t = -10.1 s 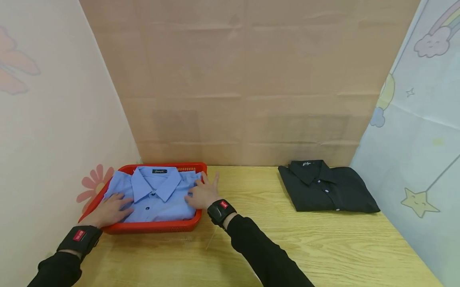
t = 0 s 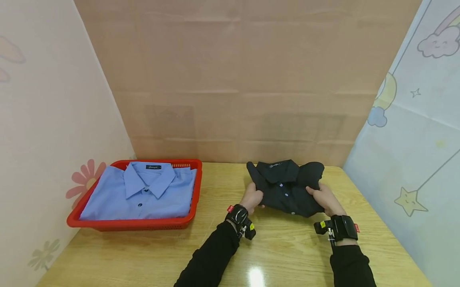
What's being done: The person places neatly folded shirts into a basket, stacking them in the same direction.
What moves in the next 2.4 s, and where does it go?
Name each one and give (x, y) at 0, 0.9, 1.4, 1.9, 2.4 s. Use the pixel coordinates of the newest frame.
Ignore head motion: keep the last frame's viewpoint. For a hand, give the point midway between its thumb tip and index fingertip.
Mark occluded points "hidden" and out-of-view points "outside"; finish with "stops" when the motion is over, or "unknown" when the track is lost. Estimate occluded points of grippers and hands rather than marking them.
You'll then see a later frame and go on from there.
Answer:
folded black shirt: (286, 189) (282, 180) (276, 177) (266, 175) (257, 173)
left hand: (266, 191) (261, 177) (255, 173) (248, 169) (240, 166)
right hand: (315, 185) (308, 178) (301, 176) (289, 175) (278, 175)

